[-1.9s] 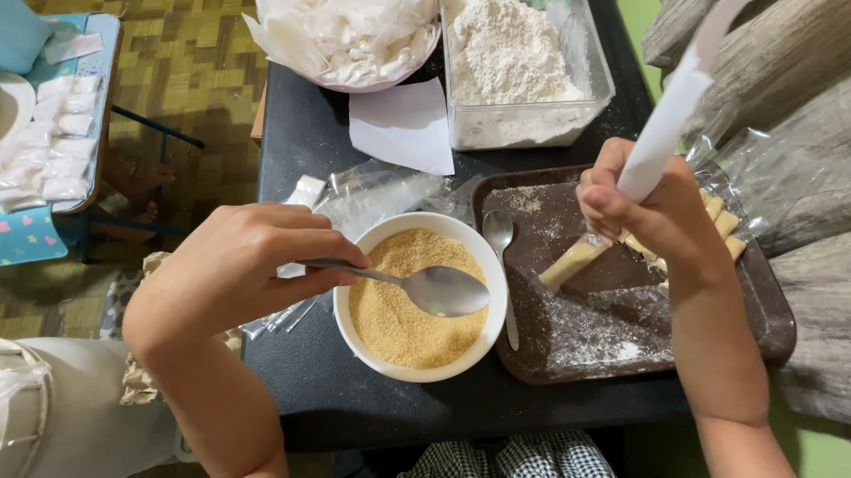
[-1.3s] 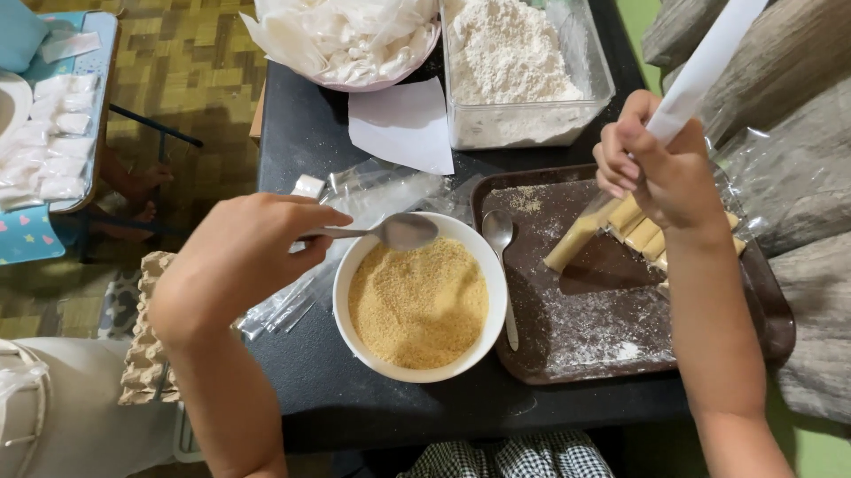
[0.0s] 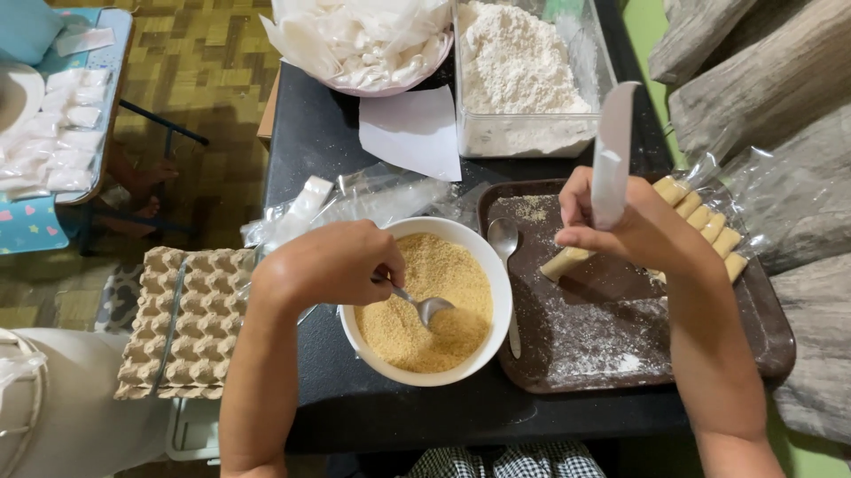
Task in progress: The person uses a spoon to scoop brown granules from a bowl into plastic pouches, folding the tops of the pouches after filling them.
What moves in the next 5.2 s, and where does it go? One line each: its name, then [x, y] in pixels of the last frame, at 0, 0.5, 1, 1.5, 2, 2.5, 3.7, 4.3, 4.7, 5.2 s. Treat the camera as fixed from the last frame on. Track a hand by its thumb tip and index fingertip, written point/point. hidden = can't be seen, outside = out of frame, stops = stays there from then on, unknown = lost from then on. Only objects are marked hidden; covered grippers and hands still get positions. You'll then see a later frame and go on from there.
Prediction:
metal spoon: [416, 304] [397, 287] [402, 298] [390, 317] [390, 308] [395, 313] [393, 312] [392, 300] stops
rolled white paper funnel: [613, 157] [593, 141] [520, 223] [468, 284] [456, 287] [454, 291] [480, 217] [679, 140] [684, 117] [694, 136]
clear pouch of brown granules: [566, 260] [559, 265] [576, 285] [563, 313] hidden hidden hidden [550, 285] [542, 279] [545, 263]
left hand: [388, 287]/[383, 303] [366, 277]/[368, 278] [365, 297]/[367, 291] [343, 310]/[355, 298] [348, 297]/[353, 295] [346, 295]/[351, 296] [338, 310]/[347, 295] [343, 301]/[350, 288] [345, 299]/[352, 281] [351, 294]/[355, 281]
right hand: [556, 238]/[570, 226] [566, 231]/[579, 249] [565, 264]/[537, 240] [508, 311]/[499, 311] [492, 319]/[504, 317] [490, 320]/[504, 319] [499, 270]/[516, 284] [593, 234]/[580, 252] [587, 209]/[578, 224] [590, 209]/[583, 227]

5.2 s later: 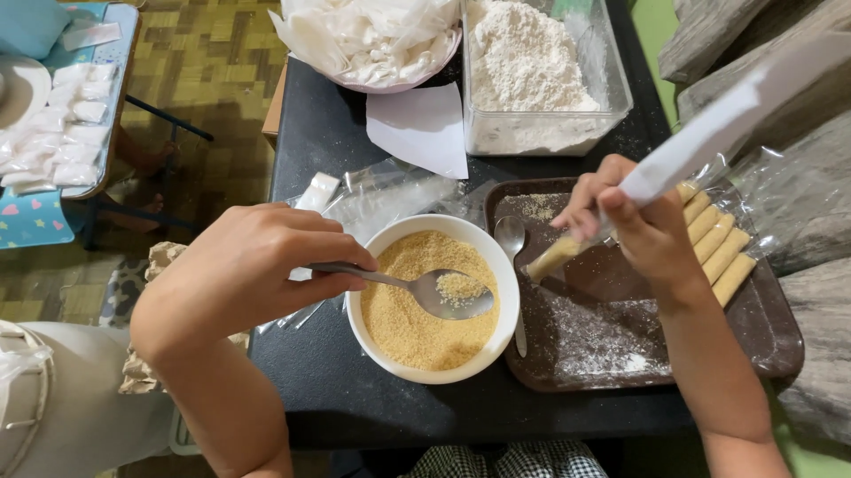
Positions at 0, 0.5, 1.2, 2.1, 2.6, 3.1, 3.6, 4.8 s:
metal spoon: [410, 285] [409, 284] [413, 279] [422, 279] [424, 277] [426, 279] [424, 278] [422, 292]
rolled white paper funnel: [711, 126] [698, 108] [767, 81] outside [837, 94] [803, 133] [802, 136] [529, 213]
clear pouch of brown granules: [557, 255] [558, 268] hidden [723, 204] [699, 214] [702, 216] [685, 219] [685, 219]
left hand: [366, 283]/[369, 271] [364, 283]/[367, 271] [368, 281]/[375, 267] [379, 278]/[385, 265] [384, 279]/[384, 265] [384, 280]/[387, 269] [382, 279]/[385, 265] [406, 281]/[411, 279]
right hand: [604, 200]/[597, 218] [601, 191]/[597, 211] [689, 128]/[692, 184] [823, 68]/[818, 99] [773, 121]/[758, 145] [750, 157]/[729, 174] [741, 155]/[714, 178] [585, 233]/[557, 255]

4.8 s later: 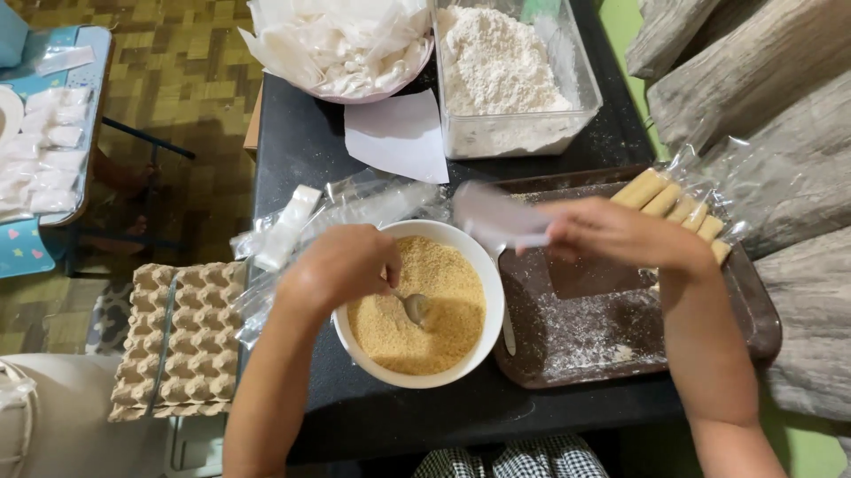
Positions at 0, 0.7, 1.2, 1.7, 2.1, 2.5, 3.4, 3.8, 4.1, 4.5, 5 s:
rolled white paper funnel: [503, 216] [440, 335] [427, 340] [427, 335] [441, 347] [454, 313] [577, 162] [503, 238] [540, 233] [509, 228] [509, 246]
clear plastic pouch: hidden hidden hidden hidden hidden [333, 199] [416, 206] [542, 290] [551, 268] [575, 299] [550, 282]
left hand: [387, 291]/[392, 288] [376, 268]/[377, 264] [385, 267]/[388, 262] [360, 224]/[373, 213] [328, 213]/[312, 209] [324, 201]/[319, 199] [393, 211]/[409, 205] [482, 266]/[481, 252] [469, 258]/[463, 260] [487, 271]/[467, 270] [504, 280]/[517, 233]
right hand: [556, 233]/[533, 256] [480, 330]/[458, 316] [472, 328]/[443, 323] [462, 343]/[448, 323] [473, 330]/[460, 317] [482, 305]/[461, 293] [521, 221]/[503, 194] [509, 268]/[501, 244] [541, 267]/[534, 255] [514, 284]/[498, 242] [506, 272]/[515, 263]

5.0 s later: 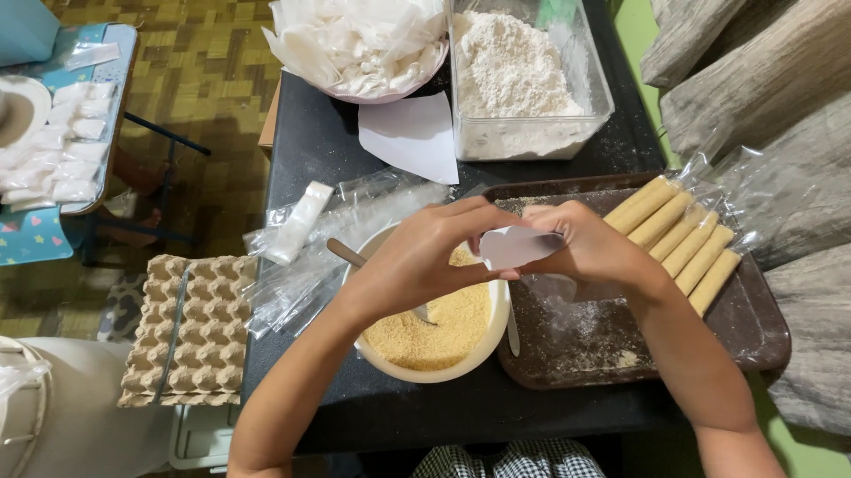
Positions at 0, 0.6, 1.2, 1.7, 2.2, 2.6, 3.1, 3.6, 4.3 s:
rolled white paper funnel: [519, 247] [453, 172] [383, 139] [384, 148] [387, 154] [400, 166] [437, 191] [441, 199] [450, 193]
clear plastic pouch: [558, 285] [573, 275] [563, 256] [582, 262] [563, 247] [584, 271] [565, 255] [540, 256] [531, 271]
left hand: [513, 280]/[528, 234] [480, 210]/[501, 211] [449, 176]/[435, 161] [450, 174]/[434, 160] [451, 176]/[435, 162] [473, 192]/[456, 171] [490, 212]/[496, 188] [487, 222]/[499, 200] [463, 177]/[470, 169]
right hand: [515, 274]/[524, 265] [497, 265]/[490, 256] [511, 231]/[504, 214] [517, 230]/[514, 216] [526, 222]/[519, 207] [525, 222]/[518, 199] [513, 220]/[504, 201] [507, 228]/[504, 203] [511, 231]/[498, 229]

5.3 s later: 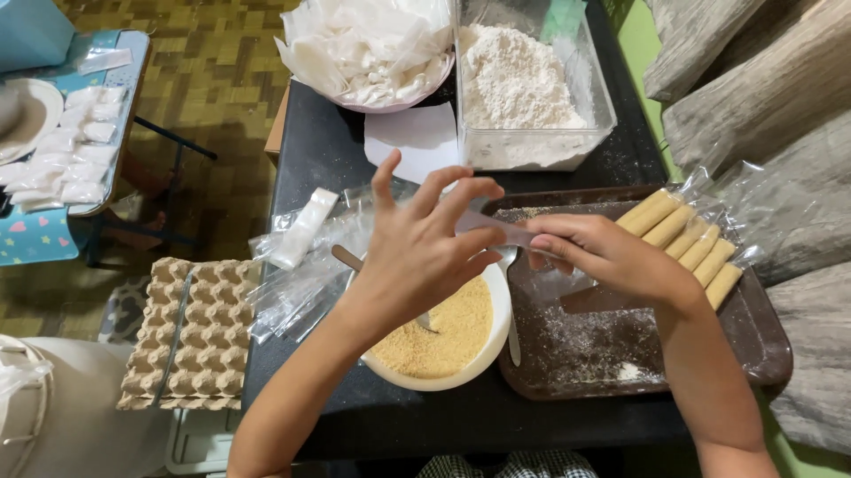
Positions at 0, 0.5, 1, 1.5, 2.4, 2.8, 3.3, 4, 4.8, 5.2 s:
metal spoon: [423, 320] [423, 320] [423, 320] [423, 320] [423, 320] [423, 320] [423, 320] [423, 320] [423, 320] [406, 299]
rolled white paper funnel: [495, 228] [531, 259] [588, 200] [539, 276] [527, 255] [514, 256] [527, 255] [508, 270] [503, 252] [530, 208]
clear plastic pouch: [561, 281] [557, 302] [595, 272] [601, 295] [581, 304] [588, 311] [576, 299] [577, 299] [582, 293] [610, 284]
left hand: [502, 253]/[494, 242] [505, 264]/[506, 263] [524, 262]/[530, 219] [523, 265]/[531, 242] [499, 264]/[490, 268] [485, 254]/[482, 254] [499, 263]/[483, 263] [495, 294]/[512, 284] [460, 273]/[488, 242] [367, 280]/[371, 271]
right hand: [535, 248]/[530, 268] [521, 290]/[504, 271] [648, 230]/[626, 218] [567, 266]/[536, 284] [531, 274]/[512, 236] [522, 274]/[508, 247] [532, 279]/[497, 239] [518, 270]/[530, 288] [544, 269]/[537, 271] [565, 219]/[580, 245]

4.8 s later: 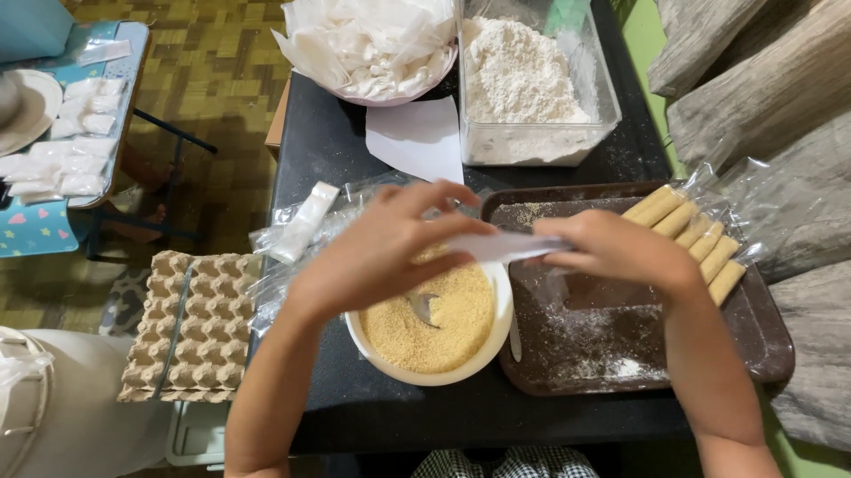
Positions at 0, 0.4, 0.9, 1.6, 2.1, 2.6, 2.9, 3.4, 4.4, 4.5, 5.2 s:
metal spoon: [418, 303] [408, 292] [417, 292] [409, 294] [406, 295] [409, 281] [411, 282] [416, 286] [395, 294] [396, 307] [390, 282]
rolled white paper funnel: [505, 246] [533, 201] [521, 212] [510, 219] [477, 259] [462, 270] [459, 273] [457, 277] [454, 264] [456, 259] [474, 237]
clear plastic pouch: [585, 287] [614, 278] [614, 279] [606, 283] [580, 308] [571, 318] [570, 319] [568, 321] [553, 325] [553, 327] [533, 324]
left hand: [463, 265]/[491, 234] [369, 273]/[373, 264] [391, 249]/[389, 267] [389, 288]/[393, 276] [370, 282]/[371, 275] [369, 269]/[366, 264] [369, 265]/[365, 266] [375, 263]/[371, 265] [353, 283]/[350, 273] [359, 296]/[355, 285] [349, 270]/[362, 267]
right hand: [546, 263]/[540, 265] [569, 212]/[583, 239] [558, 216]/[573, 255] [539, 247]/[520, 216] [512, 288]/[490, 253] [496, 299]/[473, 271] [497, 301]/[470, 279] [499, 305]/[472, 288] [486, 293]/[475, 289] [489, 292]/[459, 267] [492, 278]/[478, 267]

